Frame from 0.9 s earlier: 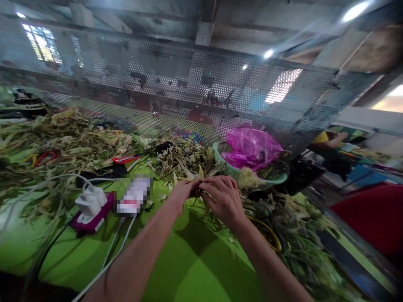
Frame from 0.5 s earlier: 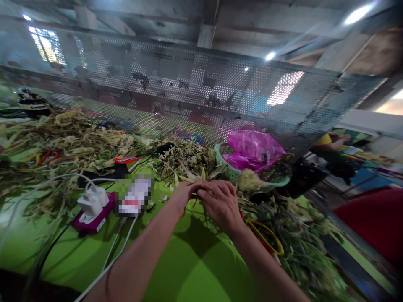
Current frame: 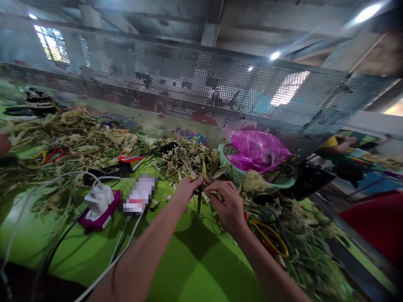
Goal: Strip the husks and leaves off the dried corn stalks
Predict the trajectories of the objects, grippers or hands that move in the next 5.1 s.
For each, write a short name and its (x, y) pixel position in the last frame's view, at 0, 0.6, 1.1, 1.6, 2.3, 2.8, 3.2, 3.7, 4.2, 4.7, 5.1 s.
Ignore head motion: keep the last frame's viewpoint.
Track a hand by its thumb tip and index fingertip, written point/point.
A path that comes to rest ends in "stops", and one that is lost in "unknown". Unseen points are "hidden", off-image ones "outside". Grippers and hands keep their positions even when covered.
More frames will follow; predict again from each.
dried leafy corn stalk piece: (202, 184) (211, 185) (204, 188) (213, 185) (207, 185) (211, 185) (212, 185) (206, 185) (211, 189) stops
left hand: (207, 178)/(208, 182) (220, 191)/(221, 186) (210, 183)/(209, 181) (219, 188)/(220, 186) (214, 189)/(214, 185) (218, 193)/(220, 189) (217, 192)/(218, 186) (210, 196)/(212, 194) (212, 204)/(215, 203) (212, 188)/(209, 191) (206, 190)/(207, 188)
right hand: (208, 191)/(207, 192) (217, 185)/(219, 184) (207, 197)/(204, 198) (218, 185)/(219, 185) (216, 191)/(211, 185) (213, 188)/(217, 188) (215, 186)/(221, 184) (213, 190)/(207, 189) (210, 196)/(210, 185) (212, 191)/(213, 188) (213, 191)/(212, 192)

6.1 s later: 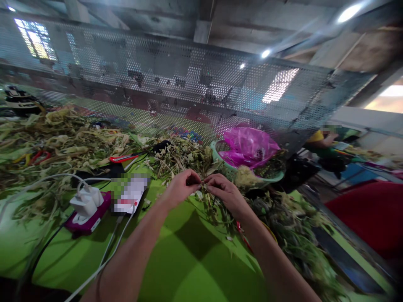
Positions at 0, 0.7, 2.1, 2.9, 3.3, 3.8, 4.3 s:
left hand: (202, 187)/(201, 183) (202, 191)/(204, 189) (203, 189)/(203, 186) (204, 189)/(202, 191) (203, 186)/(202, 185) (200, 186)/(203, 185) (202, 193)/(207, 192)
right hand: (208, 186)/(209, 191) (208, 192)/(210, 196) (209, 186)/(208, 185) (209, 185)/(205, 183) (212, 181)/(212, 180) (212, 181)/(214, 183) (208, 184)/(208, 183)

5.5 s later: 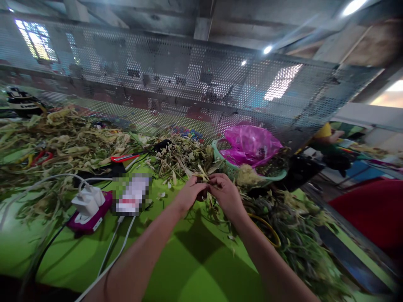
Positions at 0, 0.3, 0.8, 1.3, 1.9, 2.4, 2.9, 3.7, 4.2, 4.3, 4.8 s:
dried leafy corn stalk piece: (205, 180) (202, 178) (206, 180) (212, 184) (201, 189) (208, 188) (206, 183) (207, 181) (205, 178) (205, 179) (203, 181)
left hand: (207, 186)/(206, 185) (205, 180)/(203, 180) (208, 181)/(207, 183) (217, 194)/(217, 195) (211, 199)/(208, 198) (219, 199)/(210, 202) (207, 179)/(204, 186) (207, 178)/(200, 187) (205, 180)/(204, 181) (207, 181)/(204, 181) (206, 176)/(201, 183)
right hand: (206, 183)/(208, 187) (205, 188)/(208, 191) (212, 179)/(210, 178) (214, 178)/(218, 181) (205, 191)/(204, 192) (211, 180)/(211, 182) (209, 183)/(209, 183) (214, 180)/(215, 184) (210, 182)/(212, 180) stops

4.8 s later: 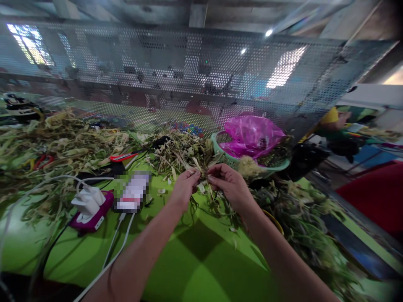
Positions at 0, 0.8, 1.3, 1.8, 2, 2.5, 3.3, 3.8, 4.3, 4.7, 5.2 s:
dried leafy corn stalk piece: (201, 175) (205, 175) (208, 177) (202, 172) (202, 171) (203, 172) (208, 174) (208, 176) (209, 179) (208, 174) (200, 173)
left hand: (204, 170)/(200, 178) (206, 182)/(204, 176) (212, 184)/(209, 181) (207, 173)/(205, 176) (206, 172)/(204, 176) (203, 172)/(200, 176) (209, 178)/(209, 181) (209, 183)/(210, 186) (213, 185)/(213, 193) (210, 179)/(211, 182) (203, 173)/(202, 176)
right hand: (208, 177)/(209, 173) (208, 177)/(207, 176) (210, 174)/(210, 175) (210, 175)/(206, 168) (210, 175)/(210, 171) (208, 174)/(208, 175) (211, 175)/(212, 176) (216, 172)/(213, 169) (211, 176)/(212, 178) (218, 168)/(216, 166) (204, 179)/(205, 185)

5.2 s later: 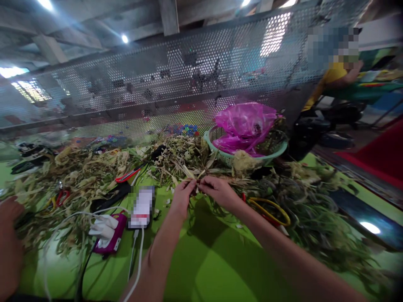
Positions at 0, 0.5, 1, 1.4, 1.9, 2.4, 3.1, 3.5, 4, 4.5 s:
right hand: (200, 185)/(202, 191) (201, 183)/(203, 188) (200, 186)/(196, 179) (199, 187)/(196, 188) (203, 182)/(202, 181) (203, 185)/(198, 184) (201, 183)/(202, 183) (203, 180)/(204, 180) (200, 182)/(203, 182) (201, 182)/(200, 182)

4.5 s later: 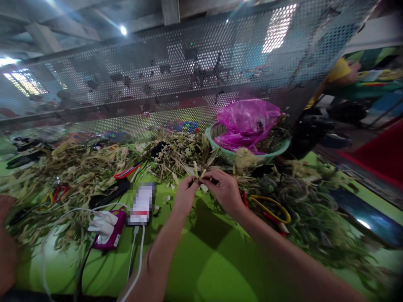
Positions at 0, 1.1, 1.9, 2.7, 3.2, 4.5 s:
left hand: (200, 181)/(201, 185) (203, 184)/(204, 186) (203, 184)/(202, 185) (203, 187)/(199, 186) (203, 191)/(200, 188) (204, 191)/(201, 187)
right hand: (203, 180)/(201, 180) (206, 174)/(206, 172) (205, 177)/(206, 177) (202, 183)/(202, 185) (206, 185)/(206, 187) (207, 185)/(204, 183)

